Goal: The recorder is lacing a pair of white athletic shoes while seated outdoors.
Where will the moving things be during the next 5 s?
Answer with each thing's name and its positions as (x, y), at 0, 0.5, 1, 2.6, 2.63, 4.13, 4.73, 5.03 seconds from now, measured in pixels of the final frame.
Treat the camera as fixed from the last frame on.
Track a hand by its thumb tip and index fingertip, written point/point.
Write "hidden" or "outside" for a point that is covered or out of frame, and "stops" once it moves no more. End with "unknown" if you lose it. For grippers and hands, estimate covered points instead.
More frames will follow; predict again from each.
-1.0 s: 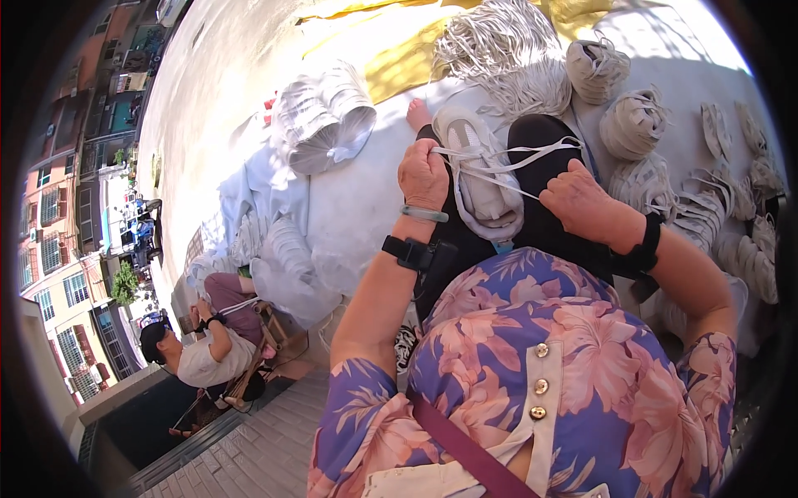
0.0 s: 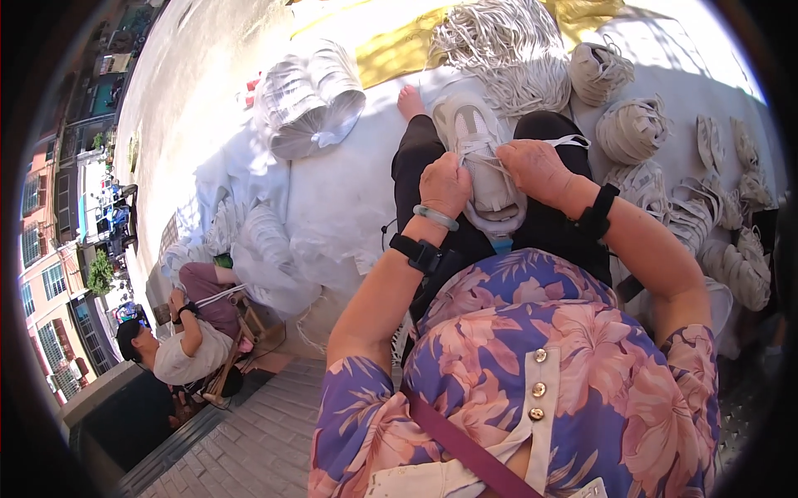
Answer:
white flat shoelace: (484, 149) (496, 148) (507, 157) (482, 153) (480, 154) (476, 165) (483, 177) (484, 182)
left hand: (463, 166)/(455, 171) (472, 162)/(463, 166) (492, 156)/(488, 156) (357, 225)/(355, 226) (335, 240)/(334, 240) (358, 278)/(356, 278) (394, 324)/(393, 325) (400, 317)/(394, 317)
right hand: (511, 166)/(507, 162) (545, 144)/(540, 142) (510, 155)/(516, 146) (533, 159)/(536, 157) (537, 153)/(539, 153) (517, 175)/(515, 157) (511, 185)/(505, 154) (524, 188)/(518, 160)

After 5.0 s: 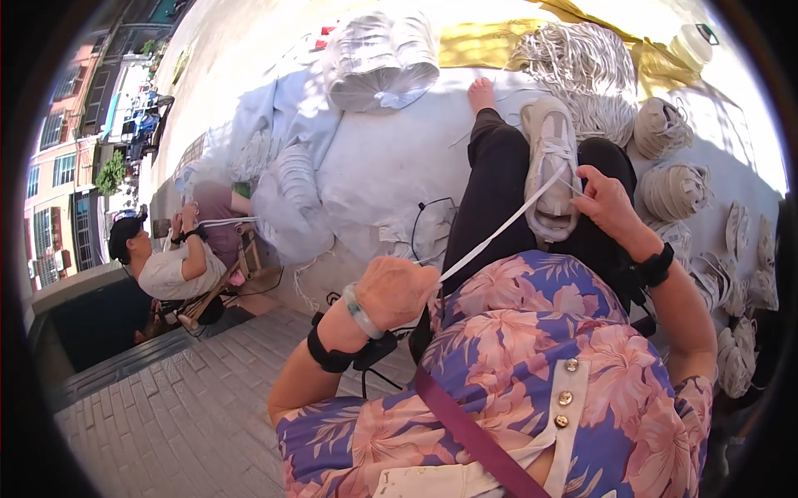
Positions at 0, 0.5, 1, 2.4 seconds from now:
white flat shoelace: (549, 182) (530, 159) (556, 158) (552, 152)
left hand: (431, 286)/(424, 284) (305, 211)/(305, 213) (247, 213)/(243, 224) (516, 145)/(514, 152)
right hand: (578, 201)/(578, 174) (694, 211)/(690, 201) (772, 253)/(771, 254) (583, 145)/(584, 145)

